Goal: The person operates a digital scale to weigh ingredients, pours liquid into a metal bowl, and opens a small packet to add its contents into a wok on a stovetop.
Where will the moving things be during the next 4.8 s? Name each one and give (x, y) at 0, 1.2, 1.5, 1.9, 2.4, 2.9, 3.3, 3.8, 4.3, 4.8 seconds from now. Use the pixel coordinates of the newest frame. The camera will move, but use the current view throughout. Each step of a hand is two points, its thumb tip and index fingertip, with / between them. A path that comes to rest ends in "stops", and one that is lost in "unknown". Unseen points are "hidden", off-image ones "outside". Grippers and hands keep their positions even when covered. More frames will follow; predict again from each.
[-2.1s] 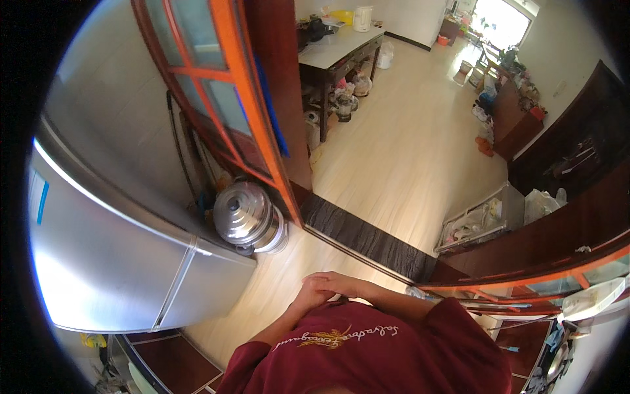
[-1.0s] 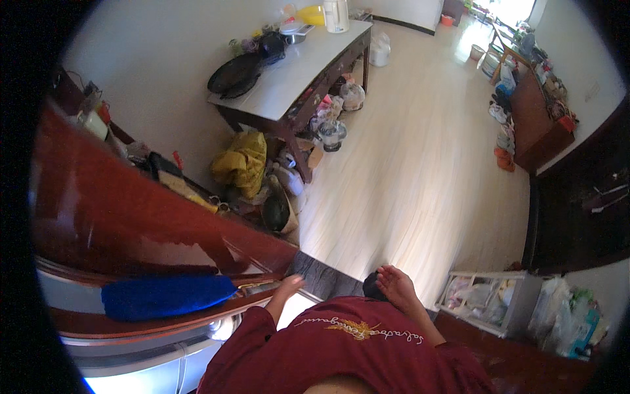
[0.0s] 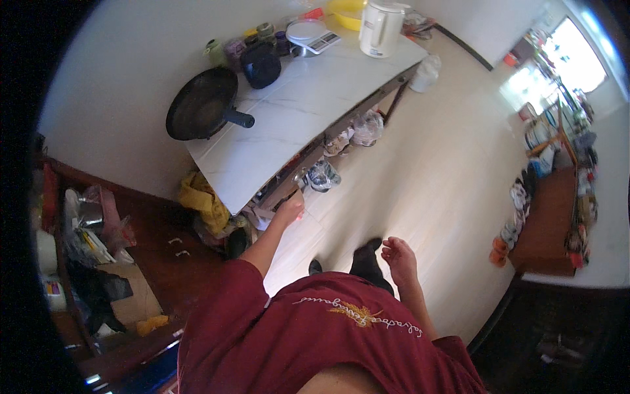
white digital kitchen scale: (311, 35) (311, 35) (336, 72) (353, 44) (380, 92) (397, 238) (390, 332) (426, 358) (445, 355) (489, 365)
left hand: (303, 206)/(302, 212) (293, 147)/(283, 154) (287, 141)/(278, 155) (299, 159)/(295, 168) (314, 209)/(312, 208) (330, 263)/(322, 257) (369, 333)/(359, 325) (399, 337)/(390, 334) (422, 340)/(412, 340) (415, 333)/(403, 337)
right hand: (397, 239)/(390, 239) (363, 127)/(365, 117) (343, 123)/(343, 121) (353, 144)/(353, 139) (371, 185)/(360, 155) (366, 224)/(340, 194) (374, 284)/(339, 273) (354, 261)/(368, 266) (359, 272)/(374, 276) (369, 286)/(377, 292)

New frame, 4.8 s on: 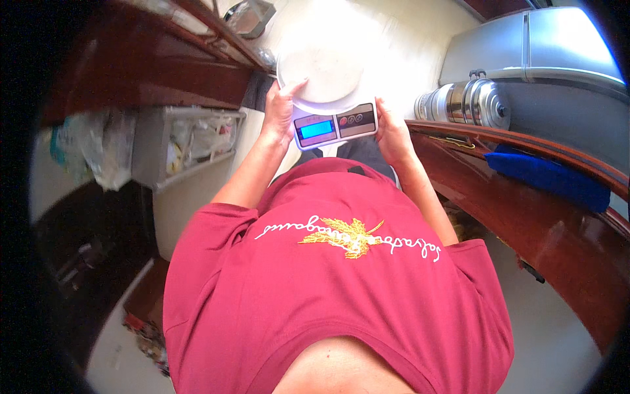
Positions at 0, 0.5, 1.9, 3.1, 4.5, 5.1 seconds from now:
white digital kitchen scale: (326, 93) (325, 259) outside outside outside outside
left hand: (303, 80)/(302, 69) (294, 252)/(297, 241) outside unknown
right hand: (380, 101)/(363, 99) (368, 257)/(367, 247) outside outside outside/(540, 1) (519, 25)/(508, 25)

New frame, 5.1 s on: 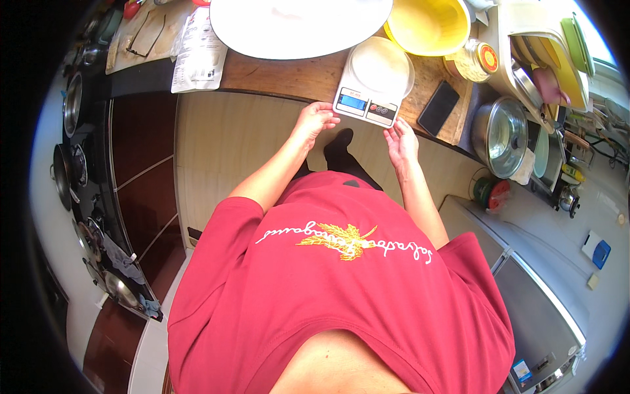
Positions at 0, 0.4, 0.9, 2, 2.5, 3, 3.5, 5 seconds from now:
white digital kitchen scale: (375, 81) (369, 81) (371, 116) (165, 185) (131, 138) (128, 114) (129, 113) (102, 114)
large stainless steel bowl: (73, 103) (73, 103) (73, 103) (73, 103) (73, 103) (73, 103) (73, 103) (69, 135)
left hand: (332, 113)/(333, 107) (333, 112)/(332, 102) (340, 153)/(345, 142) (190, 220)/(189, 211) (151, 167)/(151, 160) (143, 137)/(144, 132) (145, 134)/(145, 127) (101, 130)/(103, 128)
right hand: (400, 122)/(397, 116) (388, 123)/(386, 114) (391, 156)/(389, 145) (201, 178)/(195, 176) (155, 126)/(153, 126) (149, 98)/(150, 97) (148, 87)/(149, 84) (144, 110)/(148, 109)

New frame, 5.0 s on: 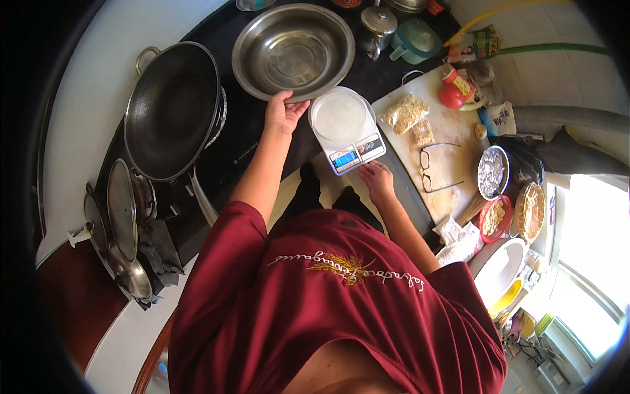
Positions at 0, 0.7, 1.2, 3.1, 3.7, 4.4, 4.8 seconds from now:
large stainless steel bowl: (293, 53) (289, 48) (287, 36) (305, 40) (313, 45) (308, 56) (310, 53)
left hand: (291, 90)/(294, 89) (278, 88)/(278, 87) (272, 74)/(272, 73) (280, 83)/(281, 83) (283, 88)/(285, 87) (287, 99)/(287, 97) (286, 87)/(294, 94)
right hand: (371, 163)/(368, 160) (369, 160)/(367, 158) (353, 137)/(352, 134) (358, 108)/(356, 106) (372, 41)/(369, 43) (359, 65)/(360, 66) (355, 56)/(362, 59)

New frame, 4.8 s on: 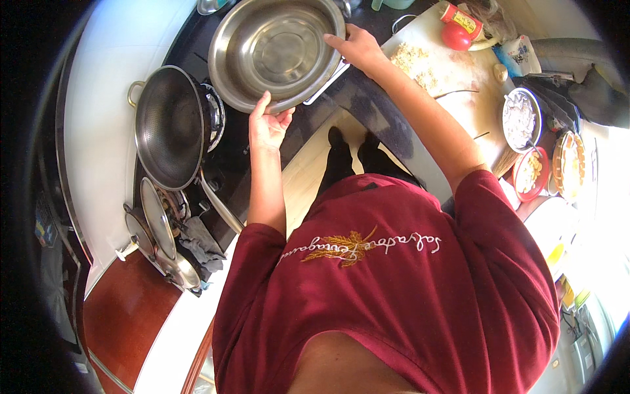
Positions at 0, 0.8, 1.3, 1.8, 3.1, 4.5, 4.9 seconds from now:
left hand: (266, 93)/(278, 96) (275, 124)/(284, 122) (344, 158)/(343, 169) (345, 173)/(340, 153) (354, 178)/(345, 162) (358, 177)/(348, 152) (361, 165)/(362, 151)
right hand: (326, 38)/(339, 35) (350, 88)/(347, 93) (340, 135)/(346, 146) (341, 141)/(328, 150) (330, 156)/(335, 164) (341, 148)/(345, 156) (352, 143)/(346, 147)

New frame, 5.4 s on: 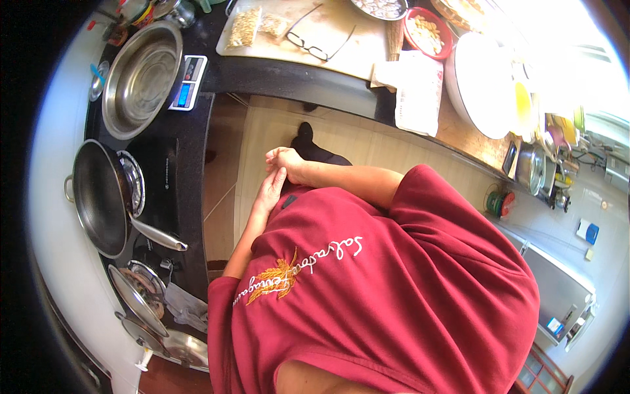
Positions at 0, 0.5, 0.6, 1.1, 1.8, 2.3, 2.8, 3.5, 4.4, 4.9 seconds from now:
left hand: (282, 169)/(285, 160) (311, 176)/(308, 172) (333, 167)/(328, 164) (434, 121)/(424, 95) (428, 128)/(425, 105) (402, 96)/(409, 60) (394, 75)/(397, 49) (389, 122)/(376, 110) (365, 177)/(365, 177) (234, 211)/(238, 207)
right hand: (270, 159)/(268, 157) (301, 153)/(297, 151) (336, 142)/(329, 139) (459, 113)/(464, 100) (452, 117)/(458, 100) (451, 123)/(453, 110) (454, 125)/(456, 116) (445, 132)/(443, 127) (356, 190)/(355, 195) (286, 131)/(286, 135)

